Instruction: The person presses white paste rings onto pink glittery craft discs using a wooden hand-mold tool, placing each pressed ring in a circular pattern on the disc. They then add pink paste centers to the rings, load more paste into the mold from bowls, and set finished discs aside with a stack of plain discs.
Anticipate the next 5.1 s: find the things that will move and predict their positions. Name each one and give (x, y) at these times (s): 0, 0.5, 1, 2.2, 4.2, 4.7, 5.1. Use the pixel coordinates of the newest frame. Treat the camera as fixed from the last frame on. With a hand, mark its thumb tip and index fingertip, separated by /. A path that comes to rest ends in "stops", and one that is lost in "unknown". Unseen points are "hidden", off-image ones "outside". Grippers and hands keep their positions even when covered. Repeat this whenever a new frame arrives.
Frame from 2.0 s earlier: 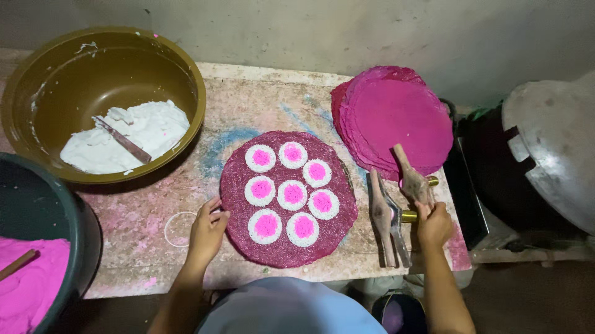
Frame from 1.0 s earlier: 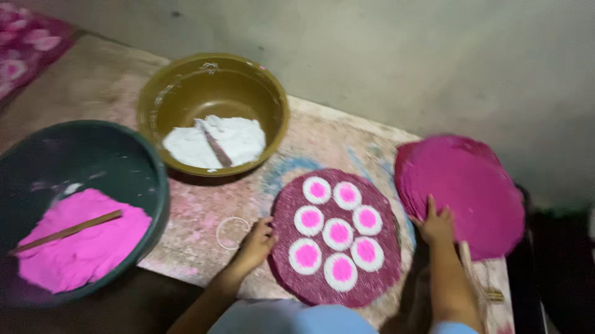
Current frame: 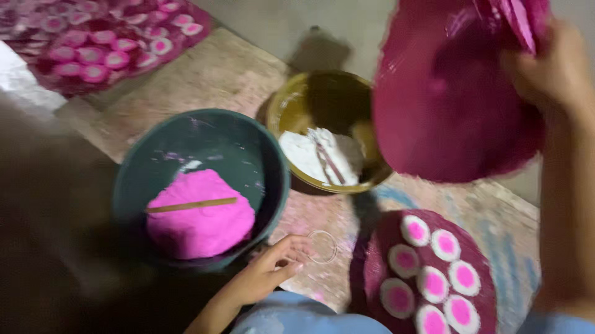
dark pink disc with eight paste rounds: (431, 278) (431, 278) (431, 278) (450, 299) (565, 295) stops
stack of plain pink and red discs: (457, 88) (235, 46) (244, 91) stops
plain glittery pink disc: (412, 155) (227, 42) (240, 81) stops
left hand: (299, 269)/(309, 246) (207, 279)/(210, 256) (297, 283)/(308, 268) (398, 237)/(394, 235) (289, 242)/(307, 226) (266, 126)/(267, 125) (259, 112)/(259, 110)
right hand: (512, 60)/(511, 45) (229, 75)/(235, 43) (452, 238)/(451, 200) (519, 314)/(522, 315) (494, 329)/outside (394, 308)/(419, 307) (400, 316)/(424, 316)

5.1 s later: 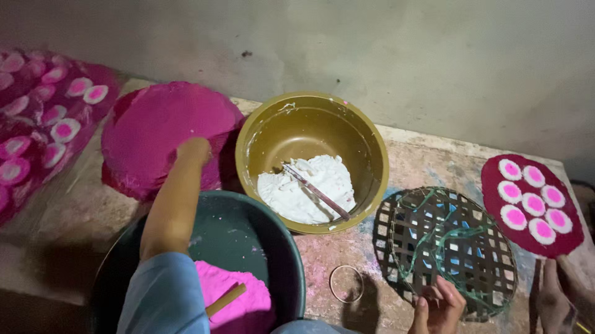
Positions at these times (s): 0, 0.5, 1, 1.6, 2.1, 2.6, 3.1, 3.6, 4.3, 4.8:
plain glittery pink disc: (172, 135) (170, 98) (575, 174) (473, 272) (443, 258) (456, 267) (447, 247) stops
wood and metal hand press with white plunger: (552, 302) (552, 302) (552, 302) (552, 302) (552, 302) (544, 321) outside (517, 266) (419, 256) (427, 248)
thin white ring: (347, 284) (347, 284) (347, 284) (347, 284) (347, 284) (347, 284) (347, 284) (415, 272) stops
left hand: (205, 150)/(203, 147) (139, 63)/(123, 42) (465, 134)/(475, 121) (379, 230)/(350, 209) (367, 243)/(348, 224) (356, 262)/(351, 248) (323, 305)/(319, 297) (405, 281)/(406, 264) (333, 213)/(357, 225) (346, 202)/(368, 217)
right hand: (423, 294)/(442, 283) (450, 305)/(466, 292) (525, 258)/(519, 238) (503, 274)/(515, 259) (488, 250)/(503, 240) outside outside (541, 307)/(499, 307) (444, 262)/(446, 275) (451, 258)/(452, 260)

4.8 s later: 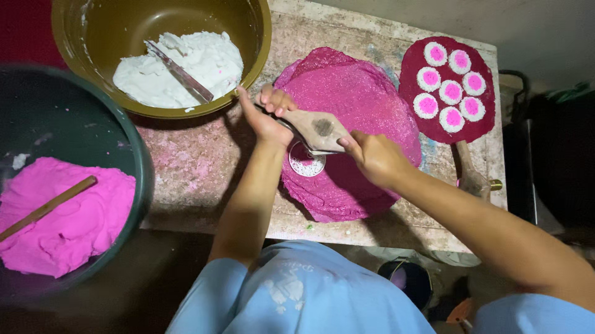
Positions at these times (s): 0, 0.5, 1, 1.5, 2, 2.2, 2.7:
wood and metal hand press with white plunger: (318, 131) (341, 133) (278, 280) (21, 180) (61, 14) (67, 6) (63, 19)
paste-smeared brown spatula: (179, 71) (179, 71) (179, 71) (179, 71) (181, 58) (187, 46) (178, 63)
left hand: (236, 85)/(263, 103) (258, 91)/(287, 101) (276, 236)/(288, 230) (60, 205)/(96, 181) (114, 44)/(118, 42) (113, 27)/(108, 25) (107, 28)/(89, 13)
right hand: (343, 141)/(351, 146) (364, 141)/(373, 144) (323, 272)/(321, 201) (220, 222)/(238, 181) (189, 75)/(190, 38) (210, 52)/(210, 48) (193, 71)/(178, 70)

